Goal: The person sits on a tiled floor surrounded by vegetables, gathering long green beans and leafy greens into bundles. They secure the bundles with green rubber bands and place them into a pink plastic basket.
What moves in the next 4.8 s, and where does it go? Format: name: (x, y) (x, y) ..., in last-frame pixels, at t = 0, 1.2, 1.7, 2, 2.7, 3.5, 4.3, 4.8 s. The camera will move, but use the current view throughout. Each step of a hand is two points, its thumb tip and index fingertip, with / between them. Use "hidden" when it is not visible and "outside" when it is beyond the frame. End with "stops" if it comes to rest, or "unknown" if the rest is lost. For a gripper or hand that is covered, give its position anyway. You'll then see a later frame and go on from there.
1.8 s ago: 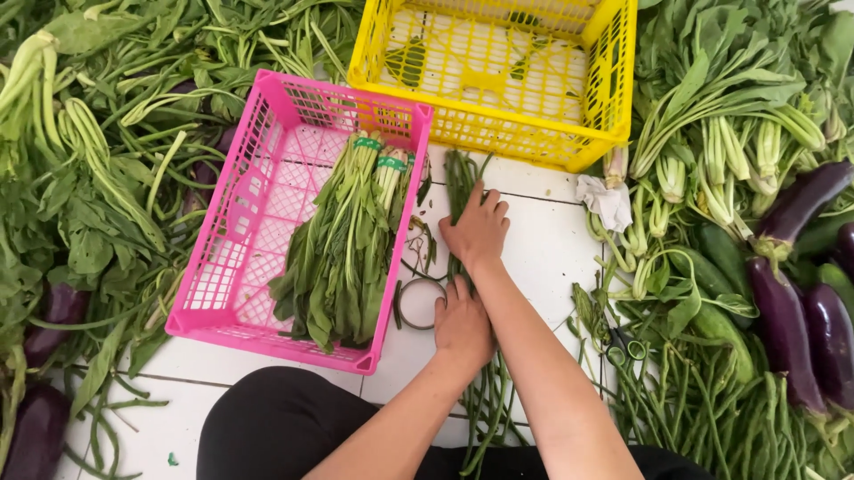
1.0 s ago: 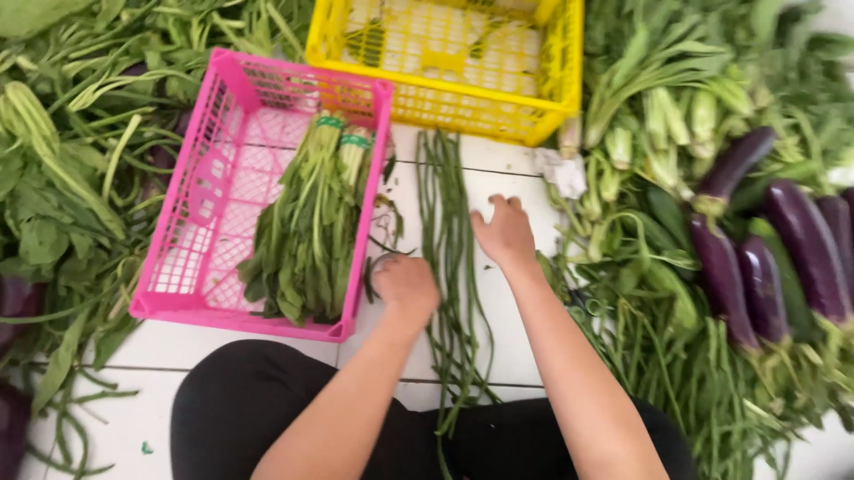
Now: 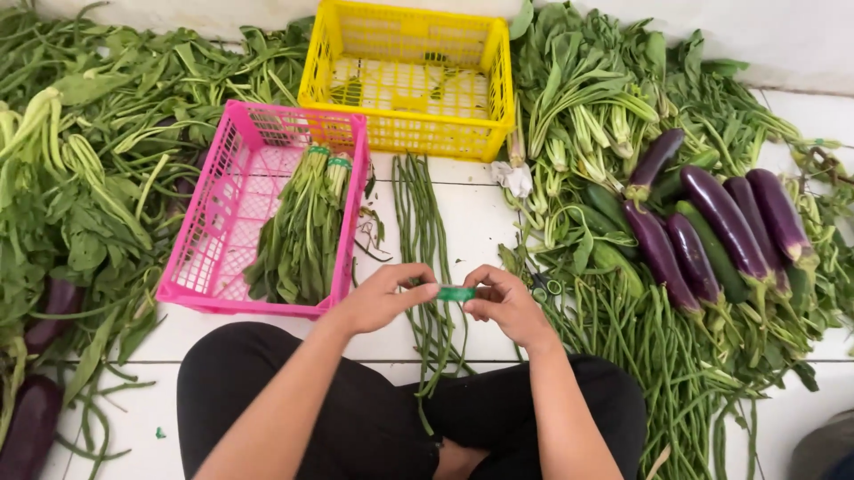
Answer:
roll of green tape: (454, 292) (456, 268) (449, 263) (447, 258) (447, 262) (442, 274) (448, 270) (453, 273)
left hand: (433, 289)/(436, 293) (434, 273)/(440, 271) (434, 272)/(440, 279) (440, 260)/(435, 280) (428, 257)/(438, 264) (439, 275)/(445, 281) (441, 274)/(442, 276) (441, 270)/(437, 282)
right hand: (465, 308)/(466, 292) (483, 264)/(476, 262) (477, 257)/(470, 258) (471, 256)/(462, 257) (474, 275)/(469, 268) (460, 277)/(457, 276) (473, 281)/(468, 275) (477, 282)/(472, 275)

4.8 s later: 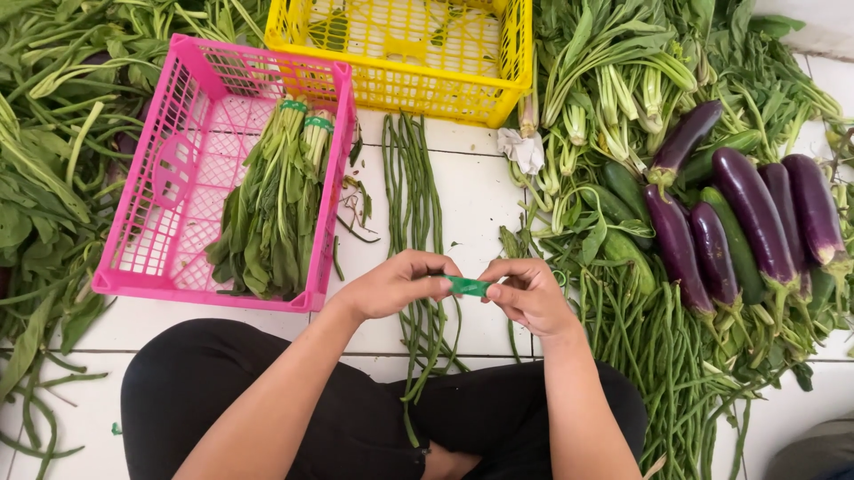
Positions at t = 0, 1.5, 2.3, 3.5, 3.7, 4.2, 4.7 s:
right hand: (488, 289)/(482, 279) (506, 270)/(490, 279) (497, 266)/(489, 277) (486, 281)/(478, 283) (503, 273)/(493, 275) stops

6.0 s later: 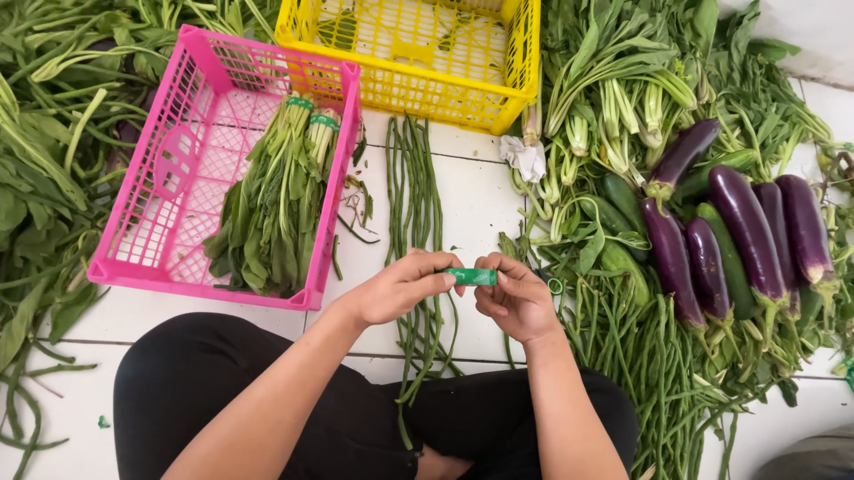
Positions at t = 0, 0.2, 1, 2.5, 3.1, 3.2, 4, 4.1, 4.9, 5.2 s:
roll of green tape: (470, 276) (470, 276) (468, 278) (468, 280) (469, 280) (468, 280) (468, 276) (466, 273) (440, 263) (442, 263)
left hand: (448, 275)/(462, 292) (443, 277)/(458, 294) (443, 277)/(459, 294) (446, 265)/(456, 294) (442, 277)/(455, 298) (443, 276)/(455, 297) (433, 282)/(473, 286) (438, 292)/(477, 280) (452, 297)/(456, 290) (455, 294)/(453, 290)
right hand: (501, 272)/(491, 276) (501, 271)/(491, 275) (499, 275)/(490, 279) (498, 277)/(489, 281) (500, 276)/(490, 281) (499, 277)/(489, 280) (504, 267)/(492, 269) (504, 263)/(490, 265) (460, 265)/(462, 264) (463, 260)/(462, 268)

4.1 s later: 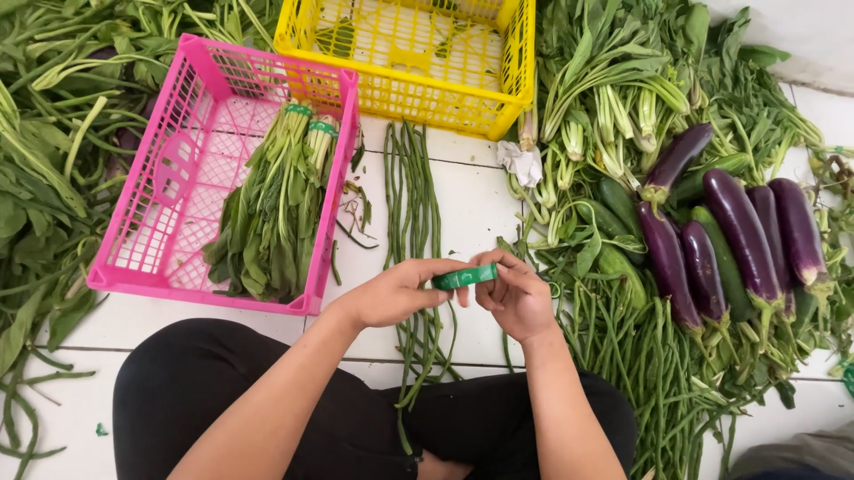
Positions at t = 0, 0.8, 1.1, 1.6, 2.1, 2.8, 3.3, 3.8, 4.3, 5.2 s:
roll of green tape: (464, 276) (438, 266) (440, 266) (442, 269) (419, 263) (389, 256) (400, 263) (436, 265) (424, 266) (427, 298)
strip of green tape: hidden hidden hidden hidden (457, 263) (443, 263) (452, 263) (467, 270) (466, 266) (462, 286)
left hand: (436, 294)/(475, 282) (450, 300)/(454, 293) (454, 297)/(451, 293) (450, 284)/(442, 287) (436, 266)/(430, 280) (405, 260)/(399, 263) (417, 273)/(415, 276) (424, 284)/(429, 278) (443, 263)/(423, 273) (437, 315)/(463, 276)
right hand: (502, 266)/(487, 268) (458, 268)/(460, 268) (461, 263)/(460, 271) (473, 260)/(482, 252) (471, 260)/(488, 251) (474, 263)/(496, 258) (483, 260)/(506, 257) (486, 263)/(509, 259) (487, 263)/(515, 259) (484, 271)/(512, 260)

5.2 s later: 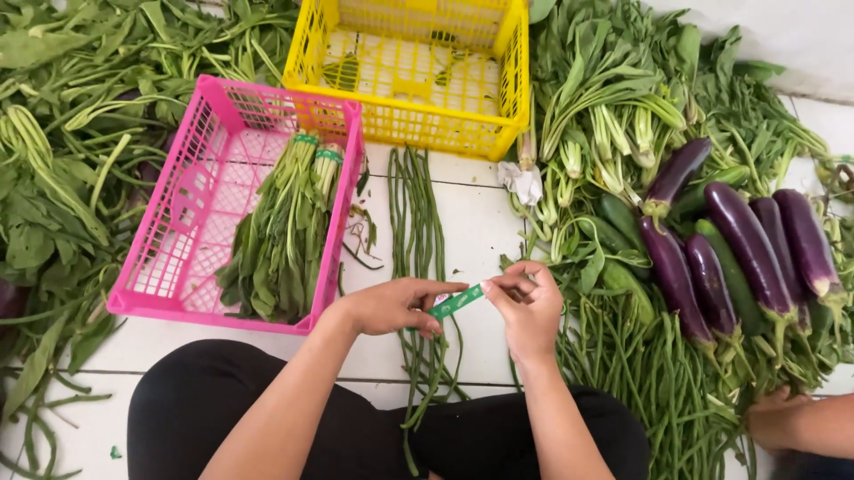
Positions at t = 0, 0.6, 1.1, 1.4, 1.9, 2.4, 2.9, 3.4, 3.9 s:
roll of green tape: (426, 312) (425, 312) (421, 308) (413, 310) (414, 310) (409, 310) (408, 310) (409, 313) (409, 306)
small black-handled scissors: (555, 301) (555, 301) (555, 301) (547, 297) (540, 292) (538, 295) (542, 293) (533, 301) (533, 298)
strip of green tape: (459, 300) (451, 298) (450, 296) (449, 290) (447, 287) (447, 282) (444, 278) (445, 282) (446, 273)
left hand: (434, 328)/(460, 290) (428, 325)/(456, 275) (423, 324)/(462, 285) (415, 321)/(453, 281) (415, 322)/(452, 278) (419, 320)/(453, 272) (416, 315)/(449, 267) stops
right hand: (480, 285)/(507, 273) (470, 284)/(495, 271) (472, 280)/(495, 266) (509, 259)/(519, 247) (542, 311)/(546, 287) (545, 307)/(553, 293) (547, 308)/(552, 289) (551, 303)/(557, 289) (544, 304)/(553, 290)

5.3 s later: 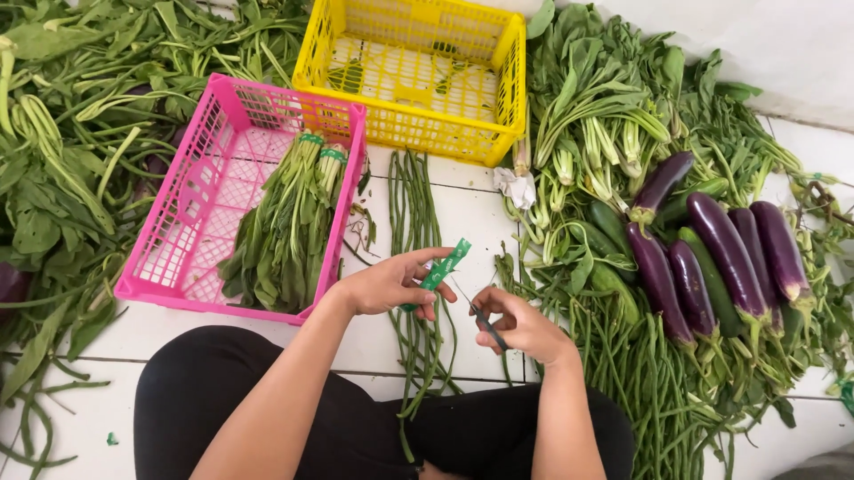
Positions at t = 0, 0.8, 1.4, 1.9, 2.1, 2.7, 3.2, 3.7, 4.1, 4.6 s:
small black-handled scissors: (482, 320) (472, 317) (471, 317) (470, 315) (507, 292) hidden hidden hidden hidden (528, 308)
strip of green tape: (448, 263) (454, 271) (454, 270) (450, 265) (438, 244) (457, 260) (463, 272) (506, 243) (498, 236) (473, 198)
left hand: (427, 297)/(452, 252) (432, 305)/(460, 262) (431, 305)/(459, 261) (429, 301)/(454, 255) (428, 271)/(440, 236) (438, 286)/(458, 254) (444, 296)/(468, 267) (381, 289)/(369, 259) (401, 294)/(385, 269) (406, 285)/(393, 271)
right hand: (473, 337)/(474, 313) (466, 339)/(471, 314) (466, 337)/(471, 316) (464, 337)/(468, 316) (493, 306)/(504, 289) (497, 262)/(488, 259) (474, 259)/(470, 255) (522, 241)/(519, 240) (499, 247)/(506, 235) (454, 226)/(473, 197)

